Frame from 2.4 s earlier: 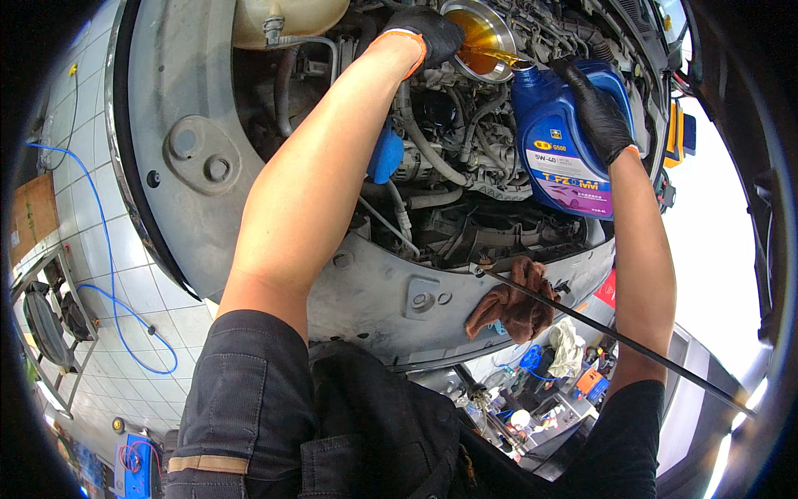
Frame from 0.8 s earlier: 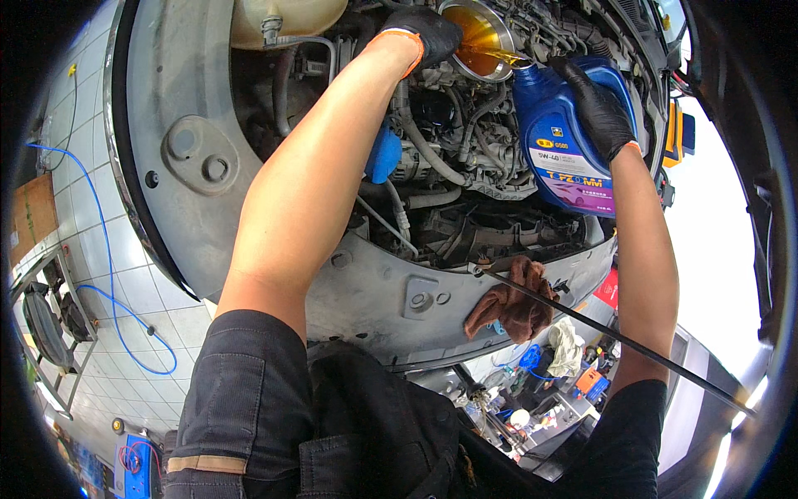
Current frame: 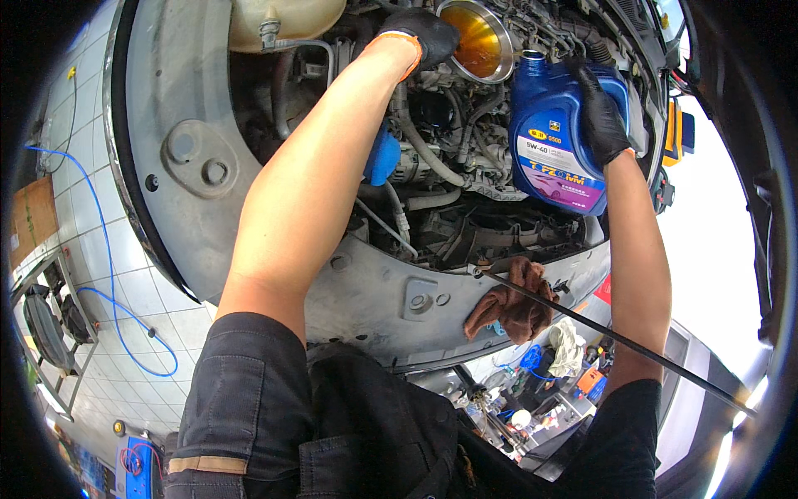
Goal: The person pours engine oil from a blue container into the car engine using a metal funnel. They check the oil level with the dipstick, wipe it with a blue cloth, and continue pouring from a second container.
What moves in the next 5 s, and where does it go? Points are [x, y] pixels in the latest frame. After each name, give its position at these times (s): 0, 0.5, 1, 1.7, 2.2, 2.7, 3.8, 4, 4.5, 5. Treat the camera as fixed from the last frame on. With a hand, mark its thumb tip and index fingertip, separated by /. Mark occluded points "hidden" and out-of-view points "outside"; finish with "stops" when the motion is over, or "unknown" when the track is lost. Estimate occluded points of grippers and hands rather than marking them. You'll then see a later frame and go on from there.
blue engine oil jug: [569, 132] [565, 129] [563, 132] [560, 147] [563, 149] [562, 148] [566, 110] [573, 106] [581, 111] [582, 109]
right hand: [578, 75]/[566, 60] [581, 98]/[581, 68] [615, 107]/[603, 96] [629, 153]/[616, 132] [624, 154]/[610, 134] [629, 155]/[608, 133] [559, 87]/[546, 51] [561, 84]/[543, 51] [567, 86]/[545, 54] [563, 86]/[545, 59]

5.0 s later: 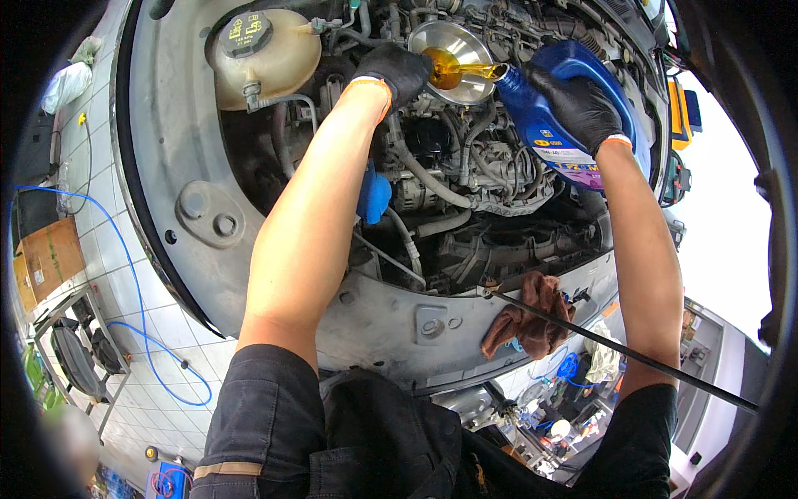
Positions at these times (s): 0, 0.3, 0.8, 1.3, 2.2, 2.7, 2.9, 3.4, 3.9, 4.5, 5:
blue engine oil jug: [575, 112] [574, 111] [574, 108] [573, 106] [574, 103] [575, 102] [565, 107] [564, 127] [556, 137] [580, 152] [568, 176]
right hand: [553, 92]/[529, 67] [551, 89]/[525, 62] [534, 77]/[514, 59] [521, 73]/[519, 65] [514, 69]/[531, 69] [529, 71]/[521, 60] [538, 76]/[526, 61] [571, 93]/[558, 66] [558, 97]/[544, 75] [625, 121]/[610, 107] [633, 176]/[620, 157]

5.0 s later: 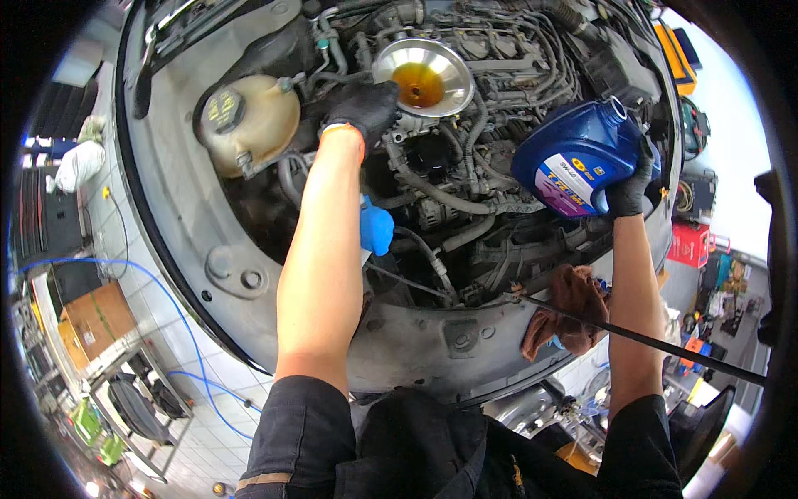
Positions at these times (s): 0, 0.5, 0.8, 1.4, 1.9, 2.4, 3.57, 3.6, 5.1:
blue engine oil jug: [580, 157] [582, 157] [583, 157] [581, 158] [558, 105] [560, 85] [560, 69] stops
left hand: [397, 84]/[384, 95] [392, 84]/[383, 96] [391, 85]/[380, 95] [388, 84]/[380, 96] [404, 83]/[392, 92] [406, 85]/[400, 92] [407, 84]/[402, 92] [406, 83]/[402, 92] [406, 80]/[397, 87]
right hand: [644, 139]/[627, 122] [642, 140]/[623, 123] [642, 139]/[622, 123] [643, 140]/[624, 122] [558, 95]/[526, 69] [538, 70]/[507, 50] [479, 67]/[522, 66] [479, 67]/[522, 65] [479, 61]/[497, 51]

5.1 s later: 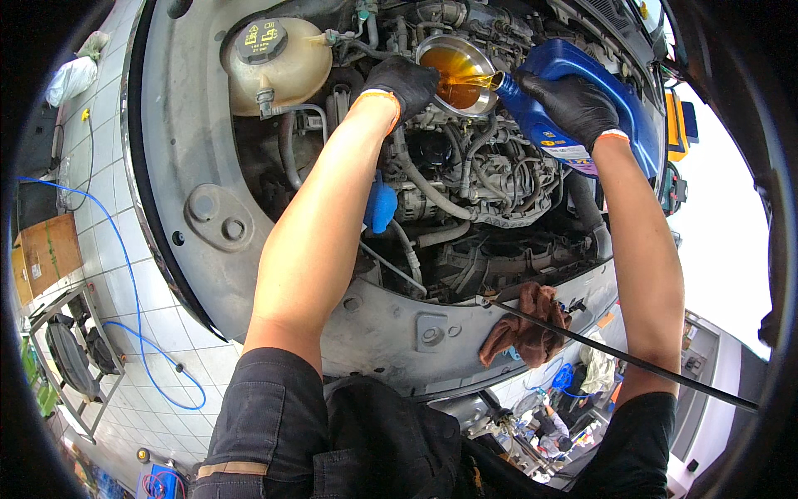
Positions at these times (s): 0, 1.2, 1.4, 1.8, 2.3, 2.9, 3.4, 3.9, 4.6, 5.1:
blue engine oil jug: [579, 106] [554, 154] [553, 154] [559, 154] [581, 144] [578, 110] [585, 101] [590, 98] [581, 99] [568, 134]
right hand: [514, 80]/[527, 76] [549, 111]/[542, 100] [556, 117]/[542, 98] [571, 124]/[554, 97] [594, 105]/[585, 82] [542, 93]/[534, 77] [512, 83]/[543, 94] [511, 82]/[545, 90] [518, 80]/[541, 82] [563, 76]/[556, 89]

